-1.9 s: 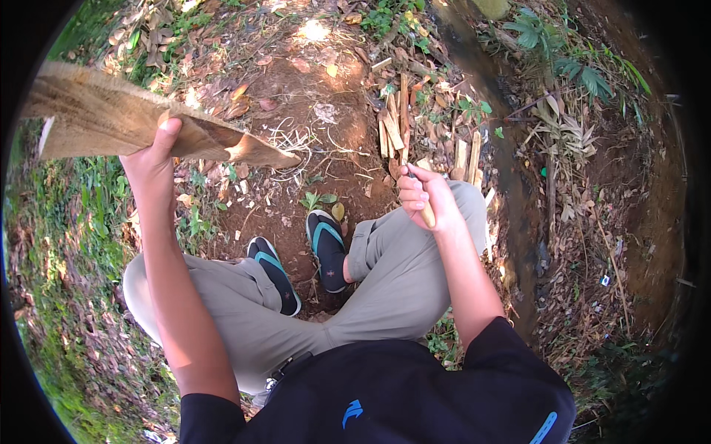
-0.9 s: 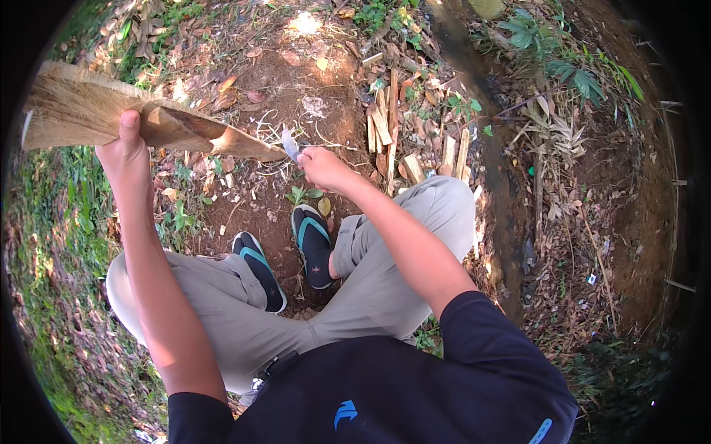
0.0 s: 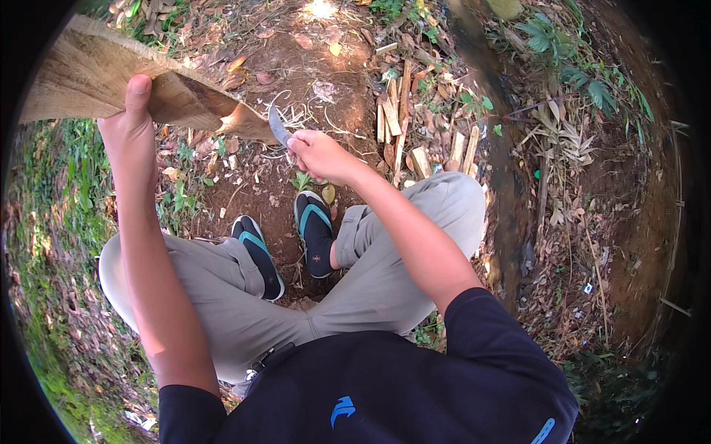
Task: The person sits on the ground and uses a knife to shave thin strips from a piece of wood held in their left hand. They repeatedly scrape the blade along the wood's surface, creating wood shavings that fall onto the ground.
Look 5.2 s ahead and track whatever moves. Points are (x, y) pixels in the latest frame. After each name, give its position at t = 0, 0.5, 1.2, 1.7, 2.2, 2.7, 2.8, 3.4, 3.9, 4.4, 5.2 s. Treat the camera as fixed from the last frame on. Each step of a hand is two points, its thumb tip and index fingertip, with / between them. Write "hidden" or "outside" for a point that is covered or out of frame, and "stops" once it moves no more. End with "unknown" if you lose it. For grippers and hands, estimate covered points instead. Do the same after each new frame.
long tapered wooden plank: (150, 87) (134, 88) (132, 129) (126, 134) (133, 132) (127, 139) (135, 130) (135, 136) (136, 135) (148, 127) (137, 120)
knife with wooden handle: (286, 138) (291, 137) (276, 150) (274, 150) (274, 151) (268, 149) (271, 150) (278, 143) (273, 148) (271, 143) (262, 137)
left hand: (136, 68)/(134, 68) (70, 125)/(105, 79) (58, 155)/(105, 113) (65, 146)/(105, 115) (71, 138)/(107, 114) (91, 126)/(106, 122) (96, 121)/(109, 120) (91, 120)/(108, 123) (89, 124)/(106, 127) (70, 150)/(105, 123) (65, 153)/(100, 112)
right hand: (292, 141)/(294, 156) (297, 140)/(298, 156) (283, 155)/(285, 166) (283, 154)/(287, 164) (280, 157)/(285, 165) (274, 155)/(270, 169) (275, 149)/(268, 162) (285, 149)/(291, 151) (283, 169)/(284, 168) (276, 168)/(276, 165) (279, 164)/(271, 139)

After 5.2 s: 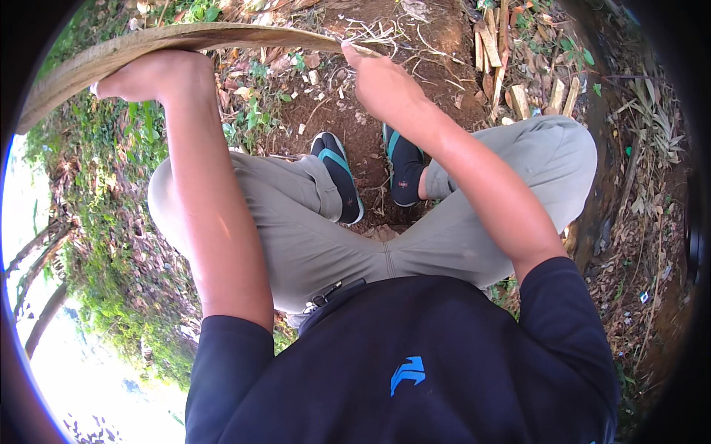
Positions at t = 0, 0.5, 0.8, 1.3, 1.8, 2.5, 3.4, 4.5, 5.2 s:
long tapered wooden plank: (183, 37) (179, 45) (184, 42) (194, 35) (180, 40) (183, 52) (173, 49) (182, 53) (171, 55)
knife with wooden handle: (345, 46) (374, 40) (353, 46) (349, 44) (359, 43) (360, 53) (362, 46) (353, 55) (357, 54)
left hand: (98, 92)/(136, 41) (112, 68)/(149, 40) (99, 83)/(132, 45) (97, 89)/(126, 39) (100, 83)/(132, 46) (119, 55)/(141, 51) (115, 56)/(137, 50) (126, 52)/(136, 58) (119, 53)/(132, 57)
right hand: (367, 75)/(357, 48) (389, 55)/(379, 41) (373, 67)/(359, 47) (362, 76)/(358, 51) (372, 61)/(363, 48) (377, 74)/(372, 75) (377, 64)/(368, 54) (368, 85)/(362, 83) (371, 75)/(368, 76)

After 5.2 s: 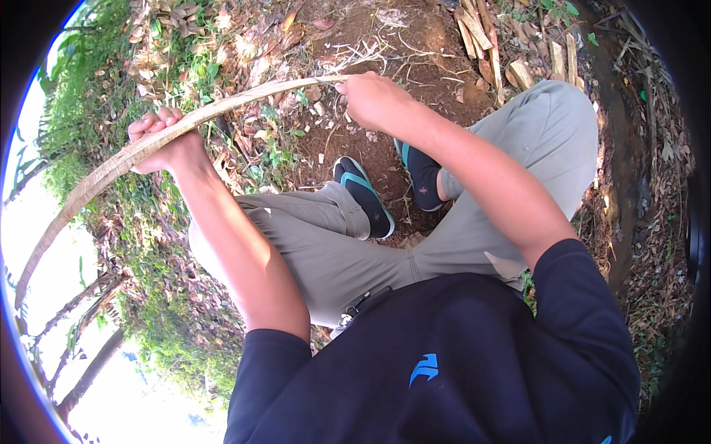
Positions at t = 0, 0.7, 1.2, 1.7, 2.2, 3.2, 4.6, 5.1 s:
left hand: (137, 133)/(148, 134) (138, 130)/(153, 129) (133, 126)/(155, 121) (123, 135)/(156, 123) (130, 132)/(148, 127) (118, 137)/(147, 121) (116, 145)/(145, 129) (116, 137)/(144, 120)
right hand: (358, 98)/(358, 99) (352, 100)/(350, 100) (355, 93)/(352, 93) (356, 106)/(354, 95) (352, 90)/(342, 78) (359, 95)/(367, 99) (339, 91)/(332, 105) (348, 93)/(348, 108)

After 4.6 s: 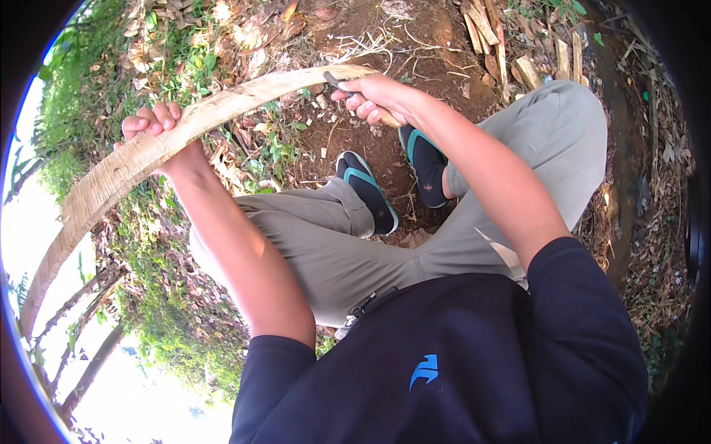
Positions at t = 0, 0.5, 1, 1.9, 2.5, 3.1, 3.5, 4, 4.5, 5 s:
long tapered wooden plank: (180, 133) (181, 122) (180, 117) (161, 102) (168, 65) (203, 72) (209, 80) (237, 73) (227, 70) (230, 72)
knife with wooden handle: (339, 87) (350, 84) (350, 88) (347, 76) (367, 62) (355, 60) (347, 56) (362, 51) (366, 61) (353, 57)
left hand: (110, 146)/(140, 128) (110, 138)/(139, 119) (123, 120)/(143, 122) (116, 107)/(143, 89) (143, 64)/(143, 57) (142, 54)/(134, 52) (139, 70)/(124, 71) (184, 35)/(175, 23) (164, 44)/(155, 36) (152, 49)/(144, 42)
right hand: (346, 85)/(338, 100) (355, 88)/(355, 103) (353, 90)/(347, 103) (353, 94)/(354, 73) (375, 71)/(373, 65) (367, 66)/(364, 61) (359, 62)/(358, 63) (379, 60)/(381, 58) (378, 69)/(377, 64) (366, 70)/(370, 71)

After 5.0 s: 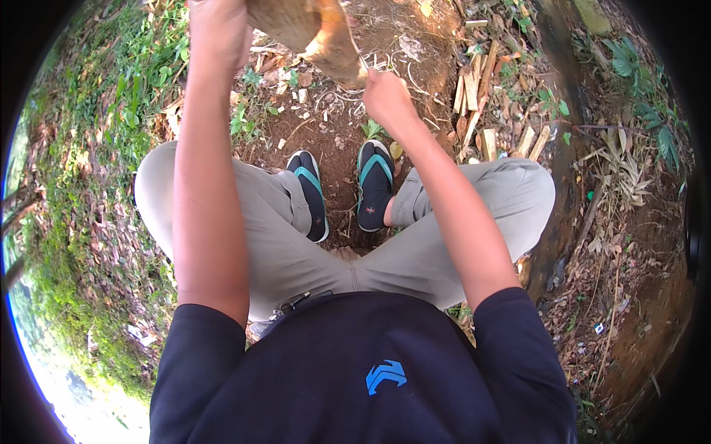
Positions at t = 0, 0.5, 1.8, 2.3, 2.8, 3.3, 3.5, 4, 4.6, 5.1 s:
long tapered wooden plank: (294, 20) (287, 13) outside outside outside outside outside outside outside (231, 0)
knife with wooden handle: (367, 70) (360, 62) (390, 67) (380, 69) (386, 70) (386, 51) (407, 43) (370, 75) (361, 75) (358, 79)
left hand: outside outside outside outside outside outside outside outside (108, 14)/outside outside
right hand: (372, 87)/(372, 88) (363, 76)/(368, 72) (393, 88)/(387, 85) (382, 80)/(382, 81) (389, 86)/(387, 86) (386, 61)/(387, 66) (402, 51)/(403, 58) (380, 84)/(379, 87) (366, 80)/(364, 92) (360, 83)/(352, 92)

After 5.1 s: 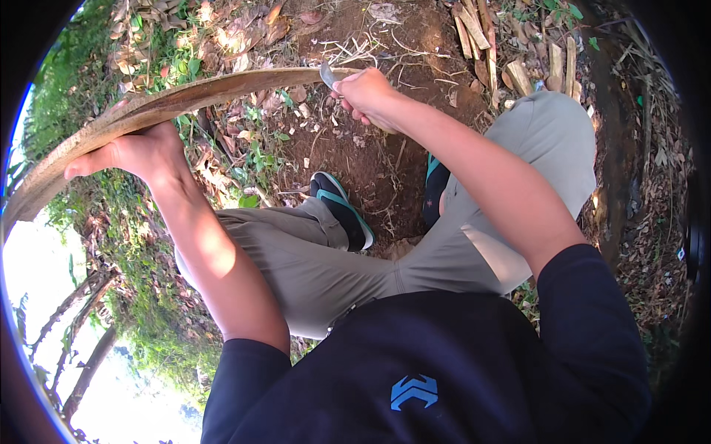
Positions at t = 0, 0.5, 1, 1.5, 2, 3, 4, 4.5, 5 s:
long tapered wooden plank: (156, 109) (152, 114) (150, 113) (152, 129) (157, 134) (160, 129) (157, 127) (157, 131) (153, 126)
left hand: (70, 197)/(97, 107) (76, 201)/(114, 122) (80, 203)/(117, 106) (84, 193)/(122, 121) (83, 181)/(118, 125) (89, 151)/(118, 122) (79, 157)/(114, 119) (82, 165)/(120, 115) (82, 178)/(122, 117)
right hand: (336, 85)/(335, 98) (336, 82)/(333, 93) (337, 75)/(337, 85) (342, 87)/(347, 100) (342, 93)/(343, 104) (338, 88)/(340, 100) (335, 91)/(334, 104) (331, 86)/(332, 97) (347, 100)/(341, 91)

